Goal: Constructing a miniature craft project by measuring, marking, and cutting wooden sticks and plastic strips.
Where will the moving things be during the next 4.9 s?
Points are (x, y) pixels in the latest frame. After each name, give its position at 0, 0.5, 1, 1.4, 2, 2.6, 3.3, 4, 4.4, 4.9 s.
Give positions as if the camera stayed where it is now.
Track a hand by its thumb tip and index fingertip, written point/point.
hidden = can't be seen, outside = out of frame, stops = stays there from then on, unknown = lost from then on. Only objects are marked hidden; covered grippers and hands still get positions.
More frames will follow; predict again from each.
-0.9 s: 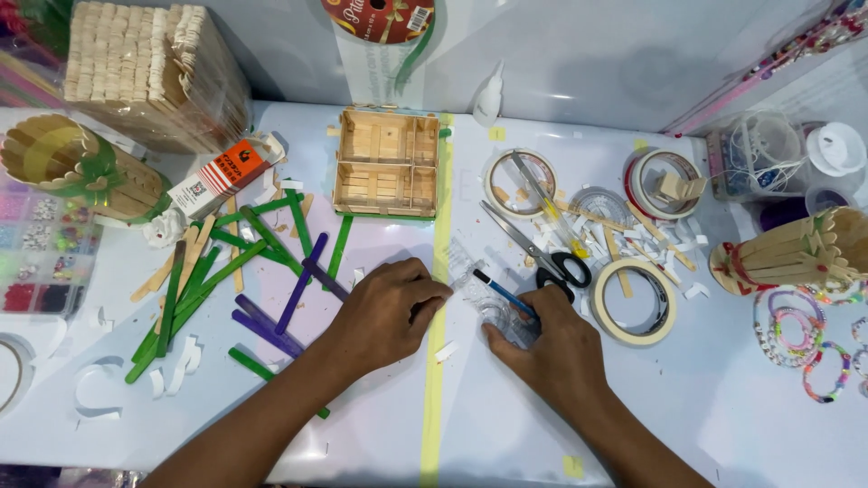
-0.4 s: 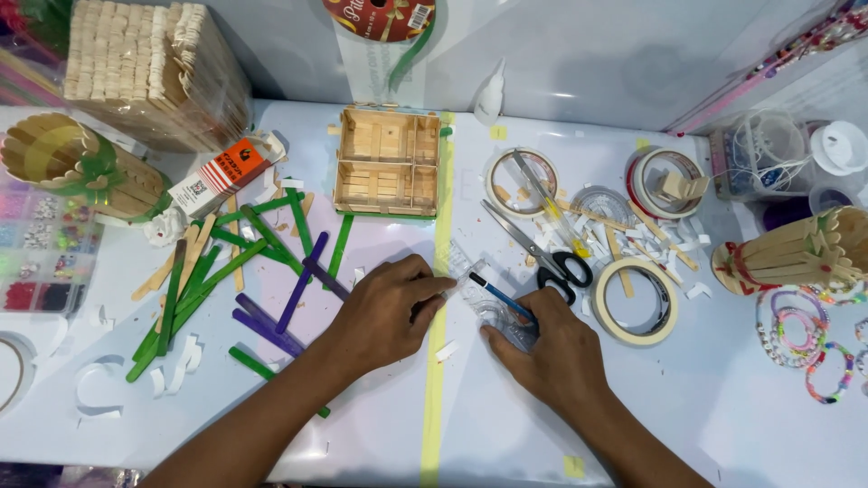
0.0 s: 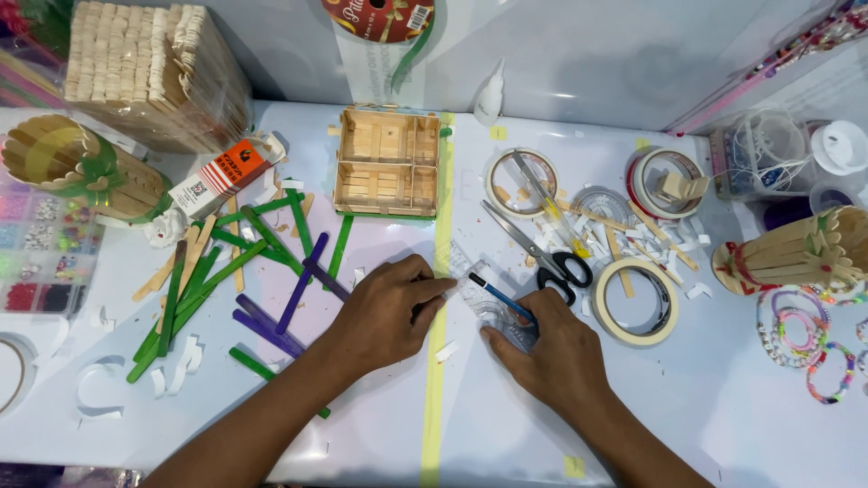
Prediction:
blue pencil with black end: (502, 297) (500, 294) (500, 291) (493, 294) (496, 293) (496, 292) (499, 290) (524, 278) (510, 285) (505, 283)
left hand: (443, 301)/(458, 281) (440, 301)/(457, 281) (441, 300)/(457, 281) (442, 300)/(456, 281) (452, 285)/(454, 284) (454, 276)/(461, 274) (456, 283)/(467, 264) (450, 296)/(451, 293) stops
right hand: (488, 335)/(522, 320) (485, 329)/(511, 305) (484, 329)/(511, 302) (482, 324)/(496, 286) (482, 324)/(498, 286) (484, 317)/(499, 292) (480, 320)/(506, 293) (496, 314)/(526, 291) (488, 318)/(517, 297) (485, 322)/(511, 297)

